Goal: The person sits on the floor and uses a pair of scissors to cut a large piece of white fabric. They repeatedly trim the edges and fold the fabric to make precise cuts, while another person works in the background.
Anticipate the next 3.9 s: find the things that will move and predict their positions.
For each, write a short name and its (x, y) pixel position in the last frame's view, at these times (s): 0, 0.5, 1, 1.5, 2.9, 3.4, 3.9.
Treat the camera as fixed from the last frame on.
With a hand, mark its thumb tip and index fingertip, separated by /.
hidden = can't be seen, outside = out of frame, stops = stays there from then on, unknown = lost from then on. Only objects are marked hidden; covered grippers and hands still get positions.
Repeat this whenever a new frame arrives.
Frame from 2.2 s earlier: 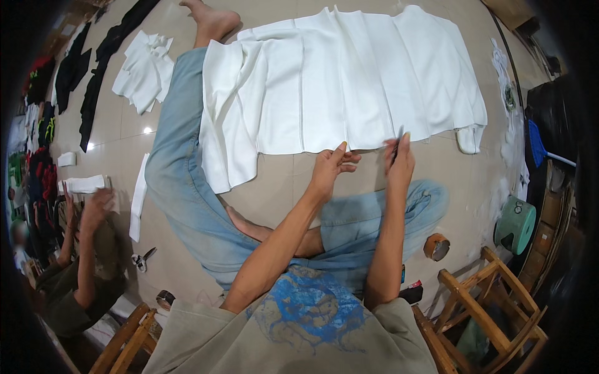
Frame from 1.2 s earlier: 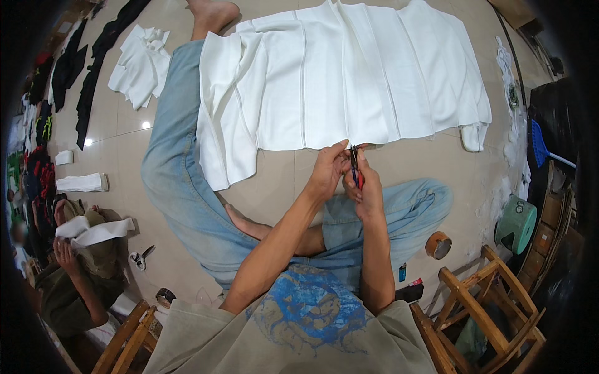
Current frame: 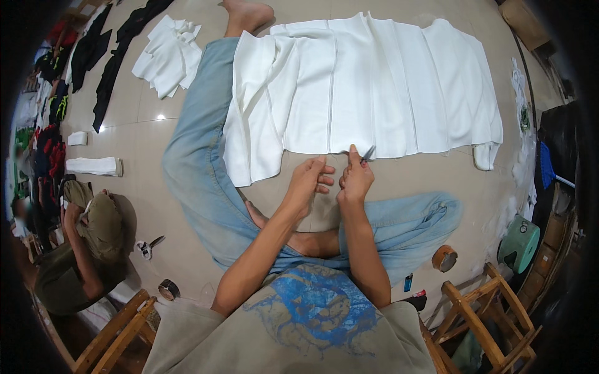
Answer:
red and black thread snips: (367, 157) (382, 158) (350, 183) (338, 179) (365, 157) (399, 152) (405, 153)
left hand: (322, 157)/(329, 163) (333, 147)/(333, 163) (333, 149)/(337, 163) (327, 148)/(334, 165) (327, 154)/(331, 167) (308, 158)/(326, 172) (336, 162)/(348, 173)
right hand: (355, 146)/(355, 163) (373, 148)/(370, 162) (360, 168)/(339, 180) (347, 164)/(331, 181) (354, 146)/(353, 162) (388, 141)/(387, 157) (397, 144)/(395, 152)

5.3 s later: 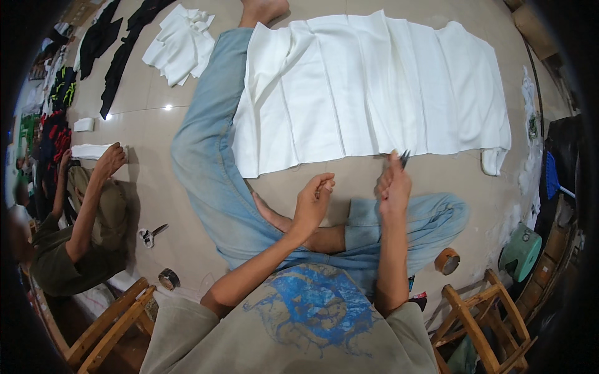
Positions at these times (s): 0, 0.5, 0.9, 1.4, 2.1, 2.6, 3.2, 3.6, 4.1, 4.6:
red and black thread snips: (402, 163) (379, 156) (383, 155) (372, 170) (376, 172) (376, 161) (351, 192) (353, 184) (353, 182) (356, 186)
left hand: (330, 185)/(332, 174) (341, 169)/(353, 171) (342, 149)/(351, 158) (344, 154)/(351, 167) (340, 153)/(339, 171) (336, 154)/(344, 166) stops
right hand: (394, 154)/(387, 160) (364, 146)/(364, 154) (365, 148)/(363, 157) (355, 160)/(354, 167) (364, 165)/(360, 173) (359, 154)/(358, 162) (357, 176)/(337, 187) (358, 169)/(343, 182) (357, 167)/(346, 184) (357, 177)/(344, 189)

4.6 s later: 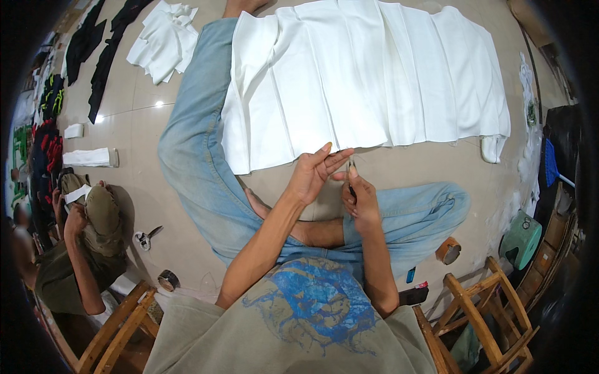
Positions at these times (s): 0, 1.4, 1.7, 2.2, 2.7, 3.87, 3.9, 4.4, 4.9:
red and black thread snips: (352, 178) (382, 146) (380, 164) (327, 165) (333, 177) (339, 176) (338, 176) (336, 176) (308, 186)
left hand: (327, 142)/(342, 154) (295, 140)/(314, 144) (290, 148)/(305, 156) (299, 154)/(306, 166) (297, 157)/(302, 168) (302, 166)/(296, 167) (302, 168)/(296, 168) (285, 167)/(283, 149) (287, 173)/(286, 170)
right hand: (353, 169)/(339, 181) (368, 138)/(369, 154) (366, 153)/(360, 165) (313, 157)/(309, 167) (324, 170)/(312, 177) (331, 176)/(322, 182) (330, 176)/(322, 182) (326, 176)/(319, 182) (309, 170)/(299, 192)

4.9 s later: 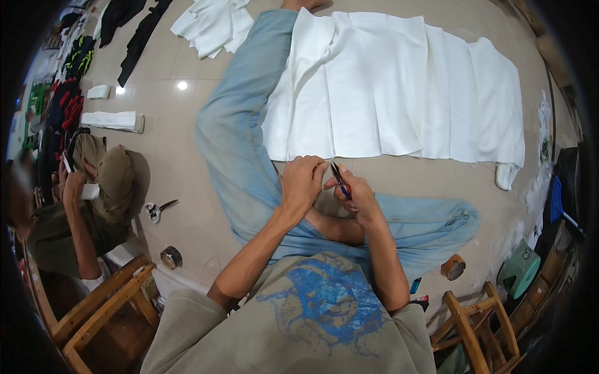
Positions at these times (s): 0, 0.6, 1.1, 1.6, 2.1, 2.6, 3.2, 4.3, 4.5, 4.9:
red and black thread snips: (341, 181) (340, 184) (351, 172) (376, 145) (348, 184) (347, 173) (370, 154) (425, 117) (430, 123) (376, 168)
left hand: (322, 165)/(321, 163) (325, 168)/(324, 166) (327, 170)/(324, 168) (326, 170)/(325, 169) (327, 172)/(326, 171) (328, 174)/(326, 173) (316, 195)/(320, 177) (317, 92)/(285, 72) (326, 94)/(292, 77) (346, 169)/(345, 156)
right hand: (344, 166)/(330, 186) (343, 168)/(331, 189) (340, 166)/(341, 176) (369, 147)/(360, 148) (350, 168)/(339, 187) (343, 157)/(339, 180) (360, 146)/(360, 156) (420, 113)/(425, 104) (424, 119)/(428, 114) (369, 170)/(376, 169)

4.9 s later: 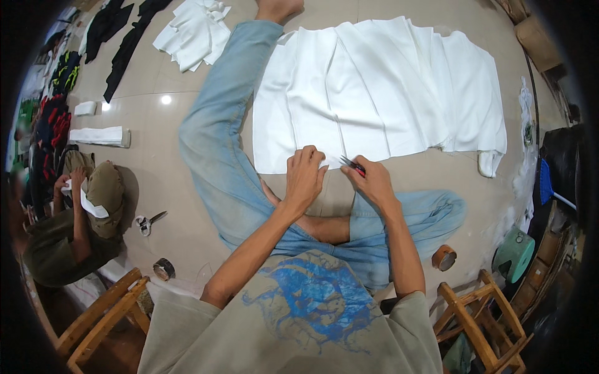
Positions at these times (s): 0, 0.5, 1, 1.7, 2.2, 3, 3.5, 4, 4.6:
large white fabric: (380, 93) (381, 95) (382, 95) (376, 93) (376, 92) (377, 91) (384, 81) (392, 85) (383, 86)
red and black thread snips: (355, 166) (358, 172) (365, 167) (350, 190) (352, 186) (343, 138) (390, 143) (358, 154) (358, 153)
left hand: (326, 169)/(324, 157) (330, 176)/(326, 173) (328, 177)/(325, 174) (330, 184)/(328, 185) unknown
right hand: (348, 169)/(355, 168) (348, 170)/(349, 174) (362, 165)/(351, 177) (357, 175)/(343, 192) (357, 173)/(346, 189) (335, 137)/(346, 120) (374, 135)/(377, 139) (346, 143)/(343, 156) (343, 147)/(344, 162)

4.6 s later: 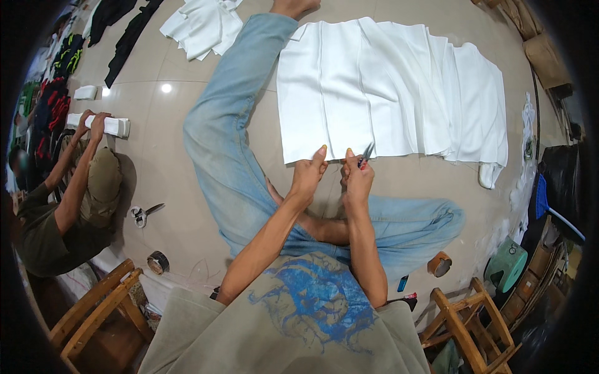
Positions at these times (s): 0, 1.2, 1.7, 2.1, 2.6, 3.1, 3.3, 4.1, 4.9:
red and black thread snips: (365, 157) (359, 186) (367, 187) (373, 190) (344, 189) (343, 188) (343, 187) (408, 175) (378, 165)
left hand: (325, 150)/(326, 165) (330, 159)/(334, 161) (330, 157)/(334, 165) (329, 158)/(335, 170) (330, 161)/(334, 160) (332, 159)/(337, 170) (332, 160)/(338, 170) (321, 152)/(312, 151) (349, 153)/(364, 166)
right hand: (351, 150)/(351, 164) (345, 176)/(343, 179) (355, 180)/(357, 181) (364, 183)/(357, 187) (353, 175)/(335, 194) (352, 174)/(335, 194) (351, 173)/(336, 192) (401, 169)/(389, 177) (366, 157)/(359, 167)

